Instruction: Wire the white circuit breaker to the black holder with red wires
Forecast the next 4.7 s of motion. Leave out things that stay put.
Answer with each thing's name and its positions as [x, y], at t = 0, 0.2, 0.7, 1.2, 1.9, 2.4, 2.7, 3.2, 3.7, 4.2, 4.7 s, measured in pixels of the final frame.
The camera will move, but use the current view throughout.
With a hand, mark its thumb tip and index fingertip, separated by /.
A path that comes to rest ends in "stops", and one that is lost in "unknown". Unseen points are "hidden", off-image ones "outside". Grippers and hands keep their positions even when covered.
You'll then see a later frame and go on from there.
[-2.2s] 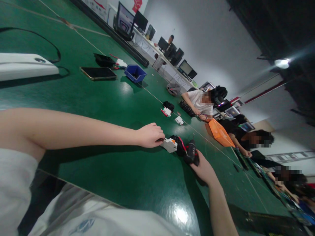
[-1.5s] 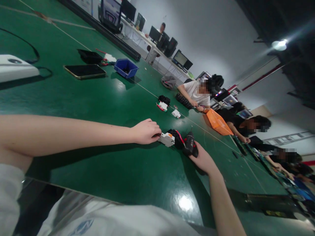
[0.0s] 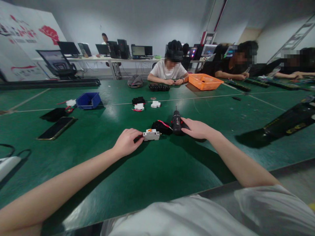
black cordless drill: [177, 123] [176, 122] [177, 122] [177, 122] [177, 122] [176, 123] [177, 123] [198, 104] [182, 121] [176, 123] [175, 121]
right hand: [181, 129]/[180, 119] [181, 130]/[180, 119] [181, 130]/[180, 119] [181, 130]/[179, 119] [181, 131]/[179, 119] [182, 133]/[179, 120] [182, 133]/[178, 119] [194, 113]/[191, 109] [182, 129]/[174, 138] [173, 133]/[170, 137] [171, 131]/[171, 139]

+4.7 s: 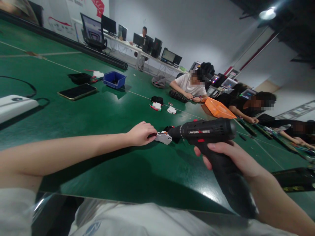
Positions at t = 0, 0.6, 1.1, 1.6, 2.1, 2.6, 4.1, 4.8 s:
black cordless drill: [211, 136] [222, 143] [200, 136] [198, 140] [200, 139] [205, 143] stops
left hand: [155, 137]/[156, 137] [156, 137]/[156, 136] [155, 137]/[156, 135] [156, 137]/[158, 132] stops
right hand: [206, 143]/[197, 150] [216, 153]/[200, 137] [199, 144]/[204, 127] [198, 148]/[199, 132] [201, 141]/[201, 131] [179, 145]/[177, 134] [177, 147]/[173, 140] [181, 142]/[179, 137]

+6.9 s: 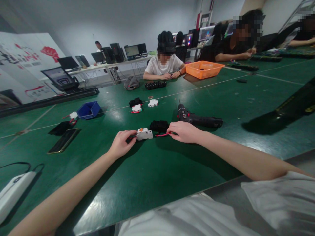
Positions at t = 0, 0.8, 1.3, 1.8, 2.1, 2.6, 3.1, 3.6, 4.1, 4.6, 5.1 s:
black cordless drill: [190, 117] [190, 117] [190, 117] [190, 117] [190, 117] [190, 117] [190, 117] [184, 117] [185, 117] [194, 99] [197, 118]
right hand: [171, 135]/[169, 134] [170, 138]/[171, 136] [169, 134]/[170, 133] [168, 135]/[169, 134] [167, 135]/[168, 134] [167, 134]/[168, 134] [168, 136]/[167, 129] [188, 119]/[186, 115] [188, 124]/[191, 119] [194, 101]/[186, 110] [198, 127]/[189, 128]

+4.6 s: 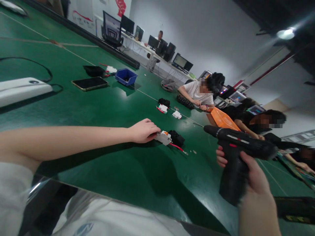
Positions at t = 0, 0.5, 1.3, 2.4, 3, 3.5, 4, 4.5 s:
black cordless drill: [236, 147] [232, 164] [227, 162] [225, 160] [213, 147] [204, 149] stops
left hand: [155, 135]/[160, 134] [156, 135]/[160, 135] [156, 135]/[159, 134] [156, 135]/[160, 134] [156, 135]/[159, 133] [155, 136]/[159, 132] [155, 135]/[162, 130] [153, 134]/[159, 128]
right hand: [234, 149]/[218, 148] [231, 171]/[213, 164] [230, 172]/[216, 166] [228, 169]/[212, 162] [204, 146]/[205, 148] [199, 154]/[205, 156] stops

